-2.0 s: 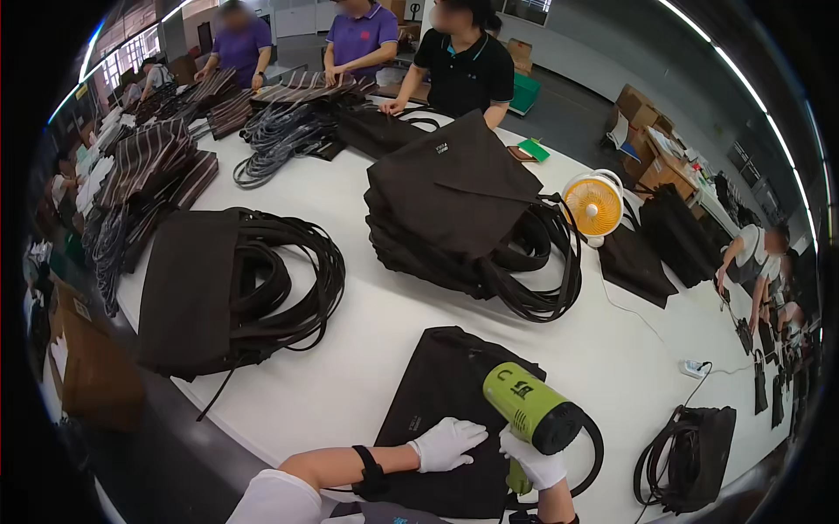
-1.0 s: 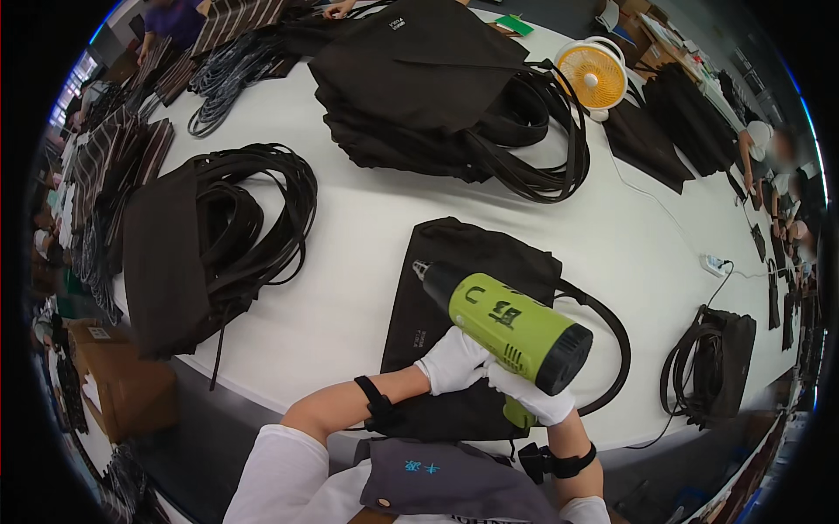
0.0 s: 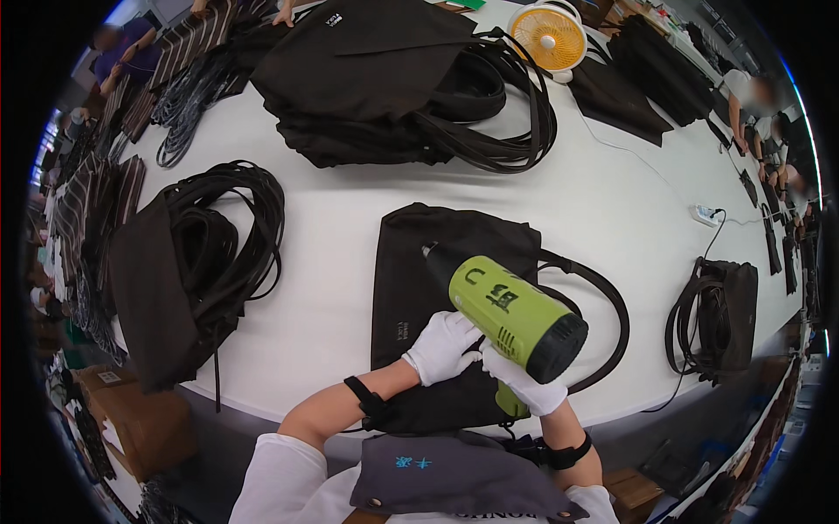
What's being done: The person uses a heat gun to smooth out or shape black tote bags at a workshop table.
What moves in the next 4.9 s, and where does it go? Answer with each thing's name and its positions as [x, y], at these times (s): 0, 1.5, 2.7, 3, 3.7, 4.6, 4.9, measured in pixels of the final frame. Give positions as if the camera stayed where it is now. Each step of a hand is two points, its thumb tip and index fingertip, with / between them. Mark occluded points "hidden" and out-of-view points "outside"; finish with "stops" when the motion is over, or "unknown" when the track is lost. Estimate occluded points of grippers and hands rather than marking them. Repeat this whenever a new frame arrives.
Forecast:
green heat gun: [509, 312] [602, 367] [626, 429] [663, 402] [685, 384] [584, 398] [580, 386]
black tote bag: [446, 304] [471, 324] [453, 333] [469, 348] [455, 352] [440, 331] [439, 333]
left hand: [476, 358]/[485, 328] [461, 336]/[475, 312] [427, 320]/[438, 348] [513, 408]/[504, 375] [483, 353]/[482, 354] [408, 345]/[419, 358] [403, 349]/[415, 364]
right hand: [486, 364]/[489, 336] [573, 410]/[577, 399] [599, 462]/[610, 433] [633, 424]/[641, 392] [632, 384]/[628, 352] [575, 436]/[580, 411] [572, 436]/[574, 406]

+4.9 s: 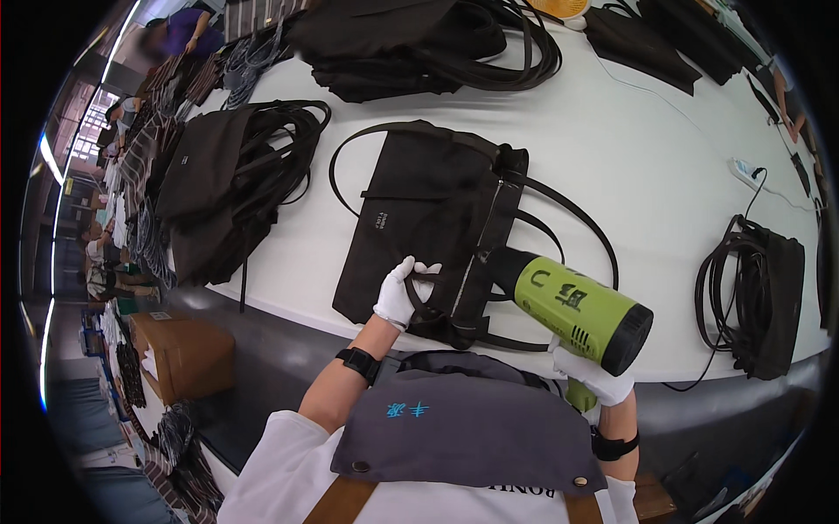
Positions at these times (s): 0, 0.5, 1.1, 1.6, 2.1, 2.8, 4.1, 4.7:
green heat gun: [572, 305] [567, 302] [587, 241] [593, 262] [573, 332] [556, 354] [569, 426] [574, 403]
black tote bag: [430, 229] [430, 225] [429, 227] [429, 229] [433, 227] [433, 228] [481, 228] [477, 226]
left hand: [408, 257]/[415, 271] [403, 258]/[410, 271] [401, 261]/[407, 273] [404, 259]/[411, 272] [410, 255]/[417, 268] [414, 249]/[421, 263] [555, 283]/[545, 265] [539, 239]/[542, 247]
right hand: [558, 368]/[564, 329] [562, 347]/[567, 318] [568, 293]/[569, 278] [577, 317]/[579, 300] [558, 393]/[564, 356] [532, 412]/[538, 388] [524, 447]/[540, 429] [523, 424]/[535, 410]

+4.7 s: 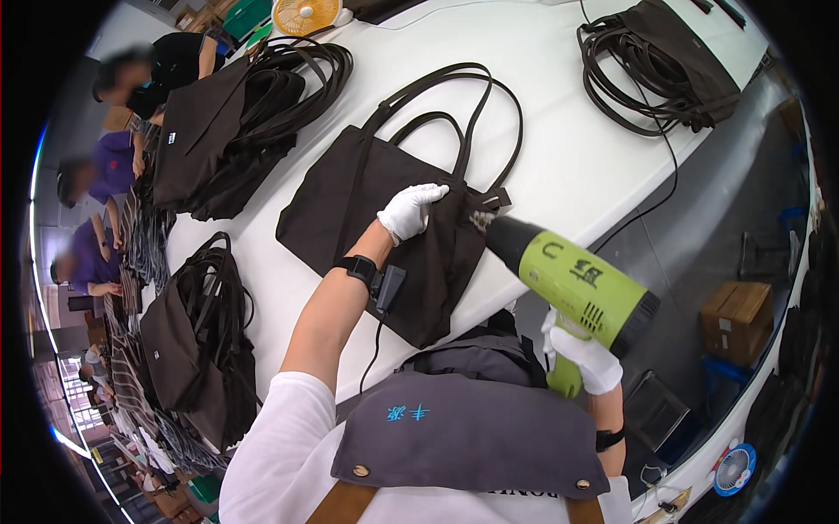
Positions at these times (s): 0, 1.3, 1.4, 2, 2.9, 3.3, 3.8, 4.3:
green heat gun: [575, 279] [551, 341] [552, 343] [542, 317] [568, 314] [578, 291] [588, 298] [584, 281]
left hand: [440, 190]/[447, 193] [423, 280]/[401, 280] [423, 280]/[401, 279] [420, 277]/[398, 277] [414, 278]/[398, 277] [421, 276]/[412, 273] [479, 212]/[472, 202] [483, 197]/[480, 192]
right hand: [549, 334]/[549, 314] [545, 398]/[545, 362] [546, 398]/[546, 362] [538, 368]/[537, 345] [556, 363]/[557, 340] [555, 335]/[557, 327] [563, 342]/[565, 332] [559, 328]/[560, 313]

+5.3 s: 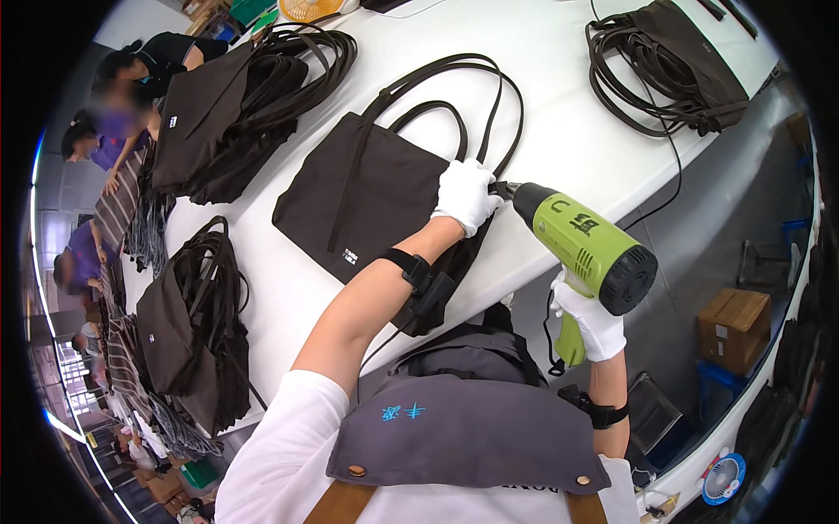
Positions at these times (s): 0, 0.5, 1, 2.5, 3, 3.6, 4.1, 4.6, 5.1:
green heat gun: [581, 240] [587, 253] [596, 255] [582, 257] [554, 313] [549, 338] [579, 286] [599, 255] [593, 230]
left hand: [497, 200]/[489, 184] [497, 203]/[490, 187] [494, 195]/[499, 191] [444, 177]/[446, 178] [441, 270]/[406, 273] [396, 263]/[395, 279] [415, 279]/[400, 282] [450, 267]/[446, 236] [293, 191]/[294, 191]
right hand: [557, 288]/[562, 276] [564, 299]/[568, 290] [574, 304]/[578, 281] [562, 314]/[562, 289] [549, 362]/[550, 331] [541, 382]/[543, 349] [556, 335]/[557, 316] [580, 311]/[581, 281] [580, 290]/[575, 259]

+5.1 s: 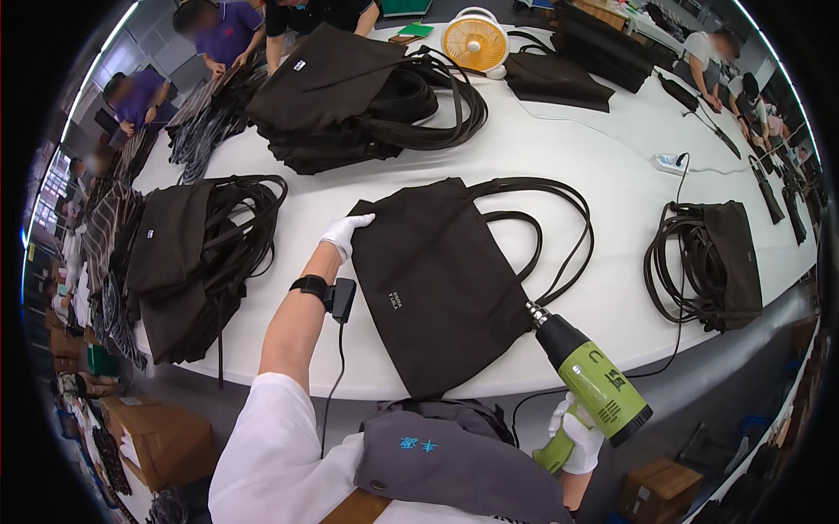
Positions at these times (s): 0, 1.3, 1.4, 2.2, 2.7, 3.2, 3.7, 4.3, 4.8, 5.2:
green heat gun: [595, 379] [594, 404] [581, 402] [558, 423] [512, 433] [511, 433] [592, 416] [586, 403] [535, 380] [528, 385]
black tote bag: [437, 282] [442, 262] [446, 263] [459, 270] [449, 269] [449, 271] [440, 273] [438, 279] [430, 281] [423, 280]
left hand: [371, 211]/[368, 209] [493, 293]/[499, 289] [491, 291]/[498, 287] [445, 344]/[427, 338] [446, 318]/[431, 316] [459, 330]/[445, 330] [488, 369]/[497, 328] [471, 414]/[487, 404] [421, 378]/[412, 384] [422, 371]/[415, 377]
right hand: [565, 418]/[570, 394] [571, 439]/[578, 412] [562, 437]/[569, 412] [543, 452]/[556, 428] [507, 462]/[518, 440] [502, 466]/[510, 448] [556, 450]/[566, 428] [563, 442]/[573, 410] [543, 419]/[531, 394] [545, 408]/[529, 389]

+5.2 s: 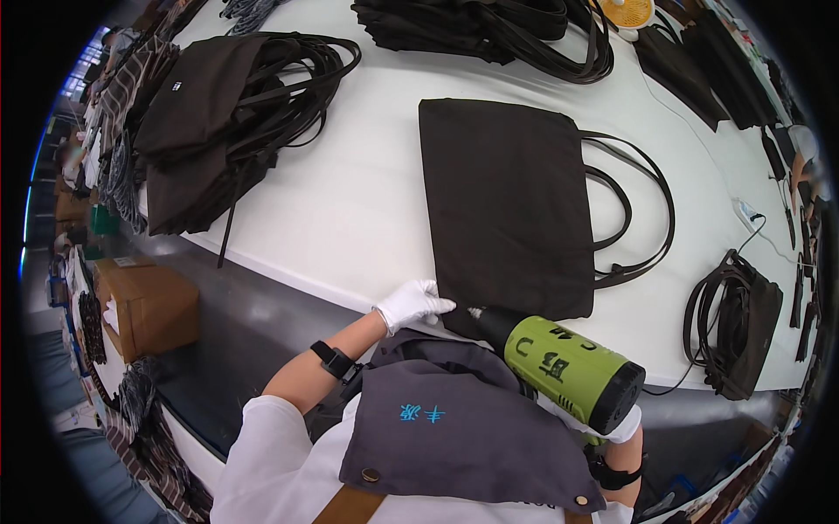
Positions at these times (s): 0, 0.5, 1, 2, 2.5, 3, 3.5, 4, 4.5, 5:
green heat gun: [561, 365] [553, 353] [538, 281] [522, 194] [549, 177] [632, 175] [624, 172] [652, 213] [654, 220] [633, 232]
black tote bag: [506, 212] [501, 208] [492, 193] [492, 193] [492, 193] [499, 184] [512, 184] [525, 181] [544, 170] [544, 170]
left hand: [454, 303]/[443, 307] [433, 237]/[439, 271] [419, 214]/[428, 240] [391, 128]/[404, 130] [428, 91]/[433, 102] [407, 92]/[421, 102] [409, 87]/[421, 97] [570, 137]/[551, 131] [570, 110]/[572, 107] [424, 113]/[424, 101]
right hand: [566, 394]/[562, 371] [539, 392]/[538, 363] [526, 330]/[529, 299] [501, 247]/[507, 225] [516, 224]/[521, 208] [591, 208]/[597, 201] [600, 209]/[605, 198] [618, 245]/[623, 238] [617, 250]/[622, 238] [608, 268]/[612, 258]

